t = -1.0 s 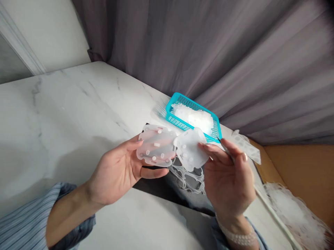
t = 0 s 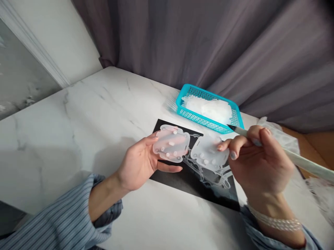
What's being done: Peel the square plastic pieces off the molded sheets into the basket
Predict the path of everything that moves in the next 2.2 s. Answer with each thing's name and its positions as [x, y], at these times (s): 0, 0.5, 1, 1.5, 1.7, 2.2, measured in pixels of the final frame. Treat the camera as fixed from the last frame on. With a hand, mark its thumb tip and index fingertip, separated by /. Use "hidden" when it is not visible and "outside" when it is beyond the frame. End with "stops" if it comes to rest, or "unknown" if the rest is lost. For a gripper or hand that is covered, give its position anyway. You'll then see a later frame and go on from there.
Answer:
white craft knife: [284, 153] [290, 166] [220, 164] [225, 99] [227, 139] [214, 174]
translucent square plastic piece: [171, 144] [169, 151] [180, 155] hidden hidden hidden
translucent square plastic piece: [210, 152] [201, 152] [183, 154] hidden hidden hidden
leftover plastic sheet skeleton: [206, 170] [206, 170] [206, 170] [206, 170] [206, 170] [207, 160]
left hand: [160, 136]/[176, 128] [162, 138]/[179, 137] [181, 155]/[184, 147] [164, 136]/[165, 130] [168, 131]/[167, 124] unknown
right hand: [262, 129]/[257, 146] [254, 133]/[247, 154] [197, 148]/[208, 154] [225, 102]/[234, 103] [223, 133]/[234, 134] [209, 171]/[220, 170]

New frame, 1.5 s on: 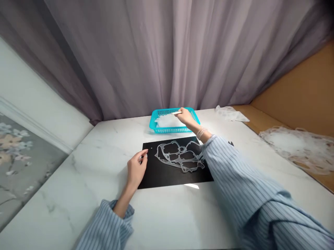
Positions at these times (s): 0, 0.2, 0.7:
white craft knife: [174, 113] [187, 136] [193, 163]
right hand: [175, 115]/[179, 114] [183, 134]/[189, 131] [190, 163]/[193, 158]

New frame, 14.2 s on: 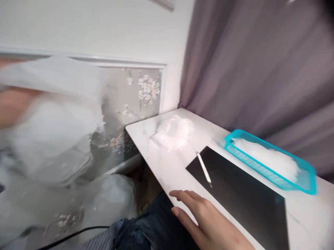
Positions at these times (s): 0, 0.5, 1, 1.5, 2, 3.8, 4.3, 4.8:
white craft knife: [204, 169] [204, 169] [204, 169] [204, 169] [206, 168] [210, 172] [183, 160] [182, 159]
pile of white plastic sheets: hidden [186, 125] [188, 126] [189, 128] [197, 126] stops
molded sheet of plastic squares: hidden hidden hidden hidden [193, 118] outside [294, 183] [240, 191]
thin plastic liner film: hidden hidden hidden hidden [195, 112] outside [283, 163] [234, 172]

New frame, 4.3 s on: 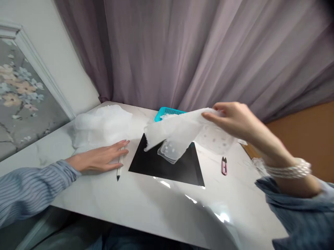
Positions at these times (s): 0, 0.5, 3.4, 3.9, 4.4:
molded sheet of plastic squares: [190, 138] [174, 157] [236, 150] [181, 125] [191, 121]
thin plastic liner film: [180, 130] [167, 145] hidden [79, 134] [79, 134]
right hand: [203, 116]/[215, 123] [193, 147]/[199, 151] [249, 90]/[248, 104] [197, 85]/[198, 98] [219, 88]/[222, 99]

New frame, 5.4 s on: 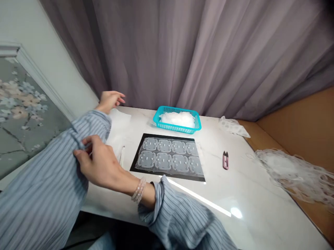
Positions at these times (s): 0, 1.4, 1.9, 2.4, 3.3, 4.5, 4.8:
white craft knife: [122, 156] hidden [228, 126] [245, 127] [203, 140] [177, 138] [178, 142]
molded sheet of plastic squares: [168, 155] [168, 155] [168, 155] [168, 155] [158, 149] [159, 160] [159, 160]
left hand: [125, 95]/[125, 96] [160, 178]/[160, 175] outside [211, 210]/[207, 206] [139, 144]/[134, 148] [168, 153]/[172, 146] [168, 153]/[171, 144]
right hand: [63, 154]/[73, 140] [130, 149]/[130, 153] [232, 118]/[232, 124] [232, 117]/[225, 120] [197, 132]/[192, 136] [172, 139]/[171, 142] [173, 142]/[173, 148]

